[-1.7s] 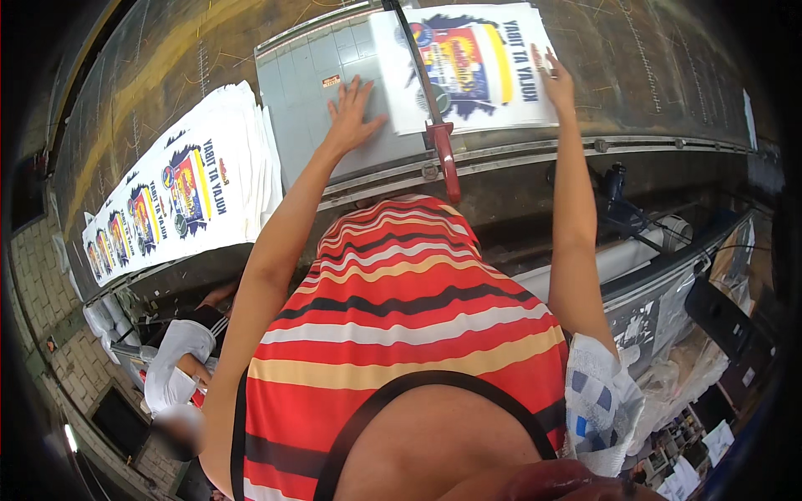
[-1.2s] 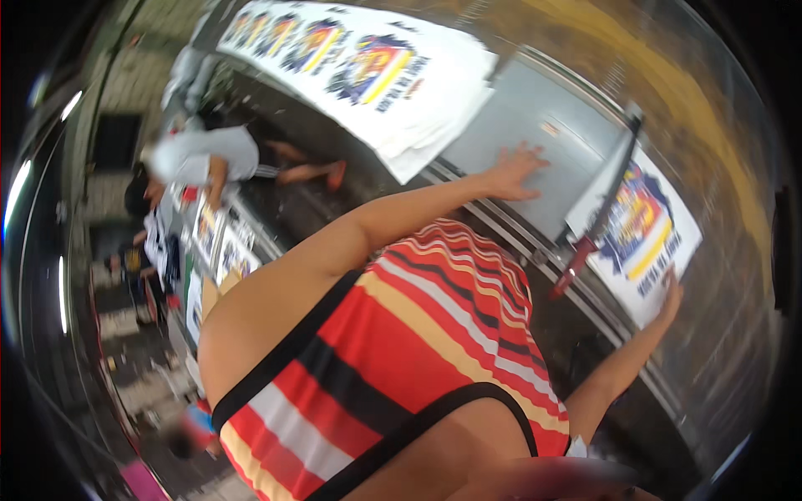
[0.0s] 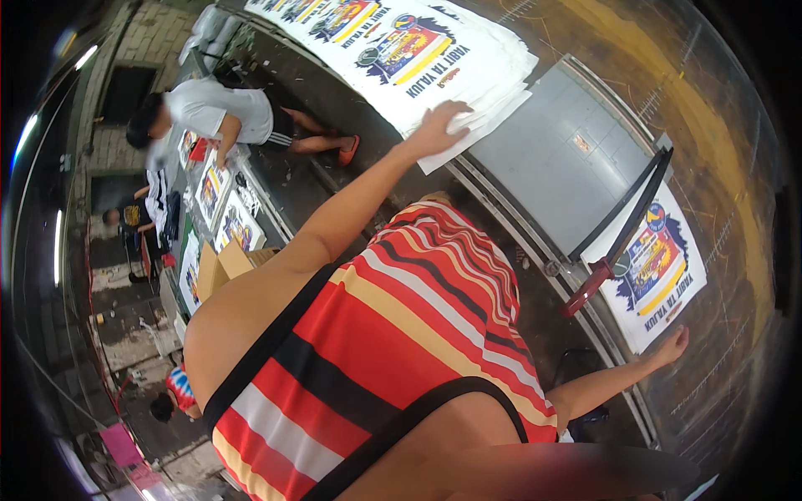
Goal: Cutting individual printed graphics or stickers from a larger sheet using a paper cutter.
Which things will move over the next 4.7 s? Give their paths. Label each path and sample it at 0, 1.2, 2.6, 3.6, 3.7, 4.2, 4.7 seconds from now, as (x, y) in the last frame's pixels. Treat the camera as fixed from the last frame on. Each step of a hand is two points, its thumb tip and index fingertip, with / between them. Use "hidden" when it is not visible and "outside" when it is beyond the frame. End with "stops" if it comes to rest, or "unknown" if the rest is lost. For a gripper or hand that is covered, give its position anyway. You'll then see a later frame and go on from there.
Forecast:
long strip of printed graphics: (388, 48) (349, 28) (361, 21) (367, 37) (370, 36) (368, 35) (362, 28)
left hand: (467, 131)/(469, 112) outside outside (444, 114)/(445, 105) (443, 111)/(446, 104) (428, 76)/(435, 66) (395, 24)/(401, 17)
right hand: (682, 327)/(686, 330) (449, 110)/(449, 107) (453, 109)/(464, 110) (457, 112)/(458, 114) (458, 111)/(459, 114) (460, 110)/(464, 111) (451, 105)/(461, 109)

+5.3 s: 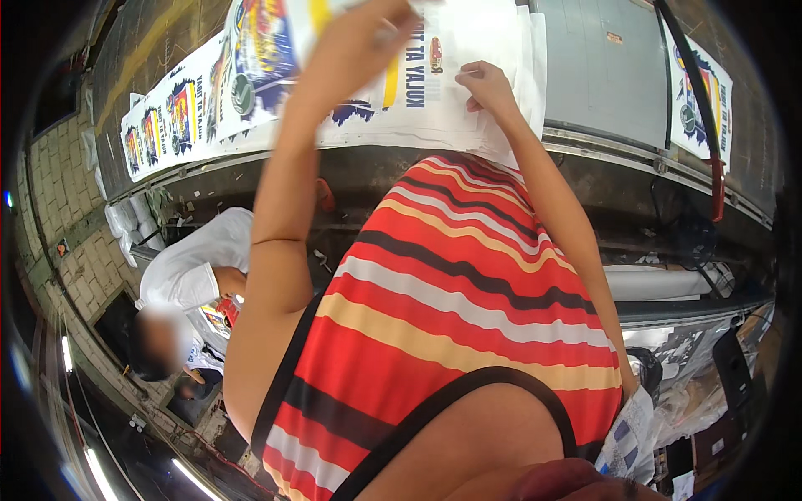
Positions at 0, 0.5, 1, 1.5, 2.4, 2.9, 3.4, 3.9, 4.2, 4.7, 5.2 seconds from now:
long strip of printed graphics: (269, 63) (284, 83) (282, 83) (283, 84) (285, 79) (285, 80) (288, 77) (291, 78) (298, 73) (293, 70) (276, 63)
left hand: (392, 30)/(394, 11) (427, 49)/(422, 40) (364, 58)/(337, 40) (368, 58)/(339, 39) (456, 44)/(461, 45) (467, 46)/(468, 46) (468, 46)/(479, 45) (472, 46)/(473, 47) (415, 11)/(417, 8) unknown
right hand: (460, 78)/(464, 72) (469, 76)/(467, 66) (467, 70)/(466, 63) (466, 70)/(466, 62) (481, 68)/(485, 60) (481, 69)/(479, 66) (483, 66)/(479, 66) (480, 67)/(478, 65) (483, 69)/(480, 65) (468, 71)/(473, 62) (470, 68)/(467, 69)

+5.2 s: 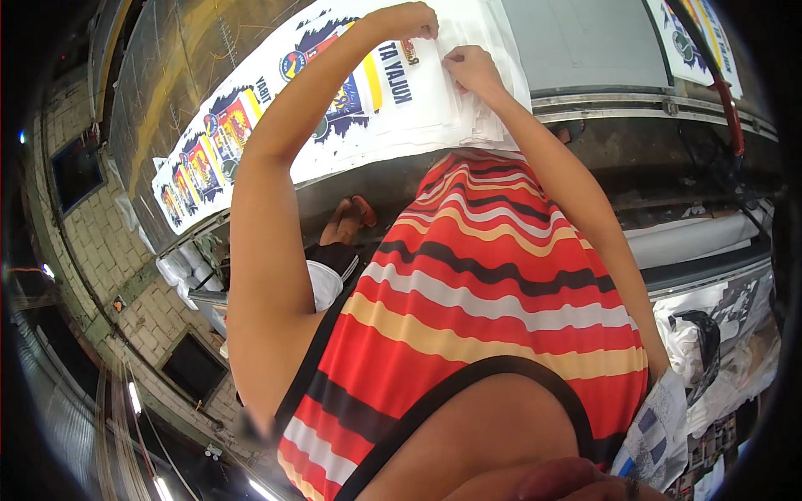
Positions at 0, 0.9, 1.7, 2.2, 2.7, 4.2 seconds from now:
long strip of printed graphics: (269, 110) (263, 107) (262, 115) (266, 124) (267, 125) (326, 110)
left hand: (426, 39)/(430, 38) (426, 35)/(433, 36) (423, 33)/(423, 35) (425, 29)/(425, 27) (425, 21)/(420, 21) (282, 112)/(260, 124)
right hand: (448, 62)/(447, 64) (436, 58)/(439, 58) (438, 59)/(440, 60) (437, 61)/(438, 62) (439, 56)/(441, 58) (640, 45)/(644, 50)

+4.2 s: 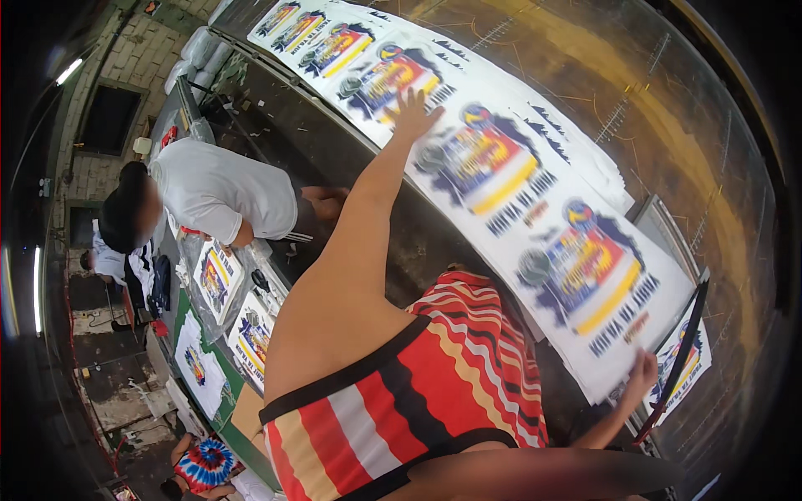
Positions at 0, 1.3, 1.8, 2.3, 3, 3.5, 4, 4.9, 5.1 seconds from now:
paper cutter blade arm with red handle: (678, 366) (678, 366) (678, 366) (678, 366) (678, 366) (678, 366) (678, 366) (667, 398) (649, 378)
long strip of printed graphics: (476, 163) (549, 266) (550, 268) (555, 256) (574, 215) (563, 195) (580, 215) (589, 221) (585, 211)
left hand: (442, 111)/(419, 91) (567, 180)/(576, 164) (565, 206)/(569, 183) (547, 168)/(554, 161) (485, 74)/(494, 52) (630, 326)/(656, 303) (626, 334)/(656, 308) (637, 334)/(662, 302) (630, 330)/(658, 294)

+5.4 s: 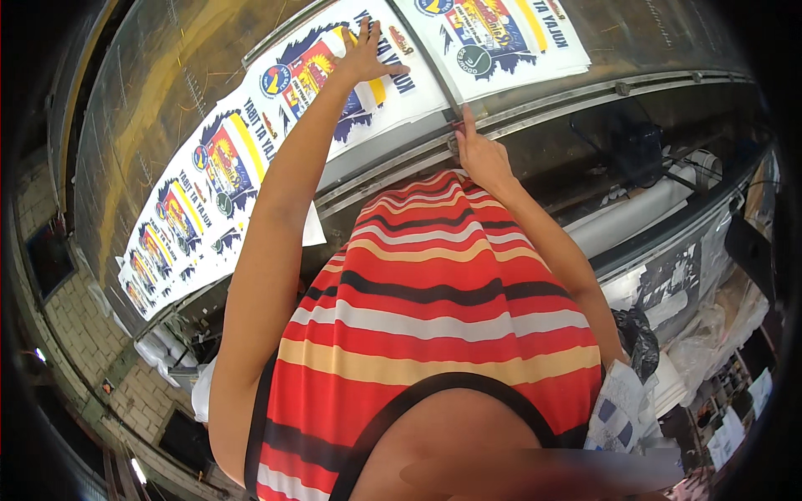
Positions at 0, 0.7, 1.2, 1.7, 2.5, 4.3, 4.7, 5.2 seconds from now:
paper cutter blade arm with red handle: (445, 85) (437, 76) (437, 76) (437, 76) (437, 76) (440, 64) (450, 59) (450, 59)
long strip of printed graphics: (228, 160) (235, 156) (254, 145) (251, 139) (236, 160) (232, 165) (234, 168) (315, 104)
narrow white paper offcut: hidden (426, 60) (609, 207) hidden hidden hidden hidden hidden
right hand: (459, 134)/(469, 105) (437, 80)/(444, 80) (598, 227)/(598, 227) (582, 305)/(590, 316) (459, 44)/(456, 51) (468, 138)/(476, 103) (430, 52)/(438, 52) (560, 18)/(568, 19)

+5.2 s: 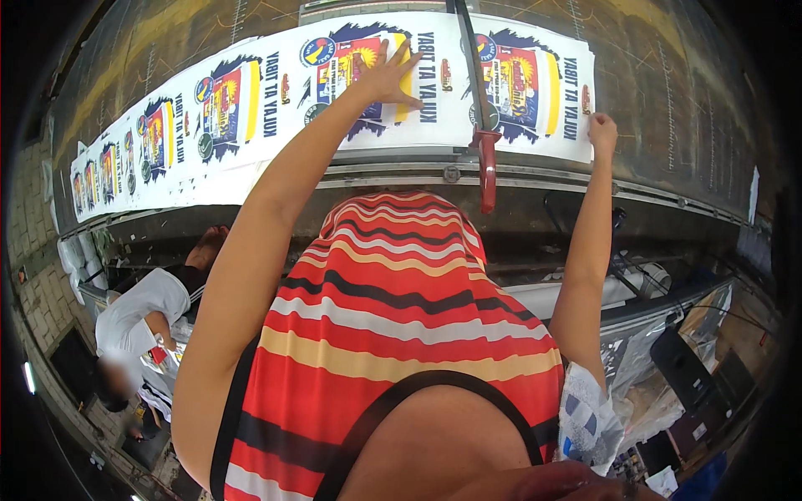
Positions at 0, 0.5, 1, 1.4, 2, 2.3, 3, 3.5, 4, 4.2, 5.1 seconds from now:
paper cutter blade arm with red handle: (480, 100) (479, 99) (470, 94) (485, 95) (485, 95) (485, 95) (481, 91) (472, 91) (490, 89) (490, 89) (479, 77)
long strip of printed graphics: (341, 81) (326, 83) (310, 86) (296, 88) (350, 84) (368, 83) (363, 79) (323, 83) (328, 88) (328, 94) (380, 73)
right hand: (588, 110)/(593, 113) (468, 150)/(500, 122) (461, 170)/(482, 148) (540, 99)/(534, 88) (530, 89)/(531, 94) (587, 92)/(603, 90) (478, 161)/(502, 136) (466, 167)/(485, 149) (519, 82)/(517, 79) (475, 77)/(480, 84) (482, 143)/(503, 113)

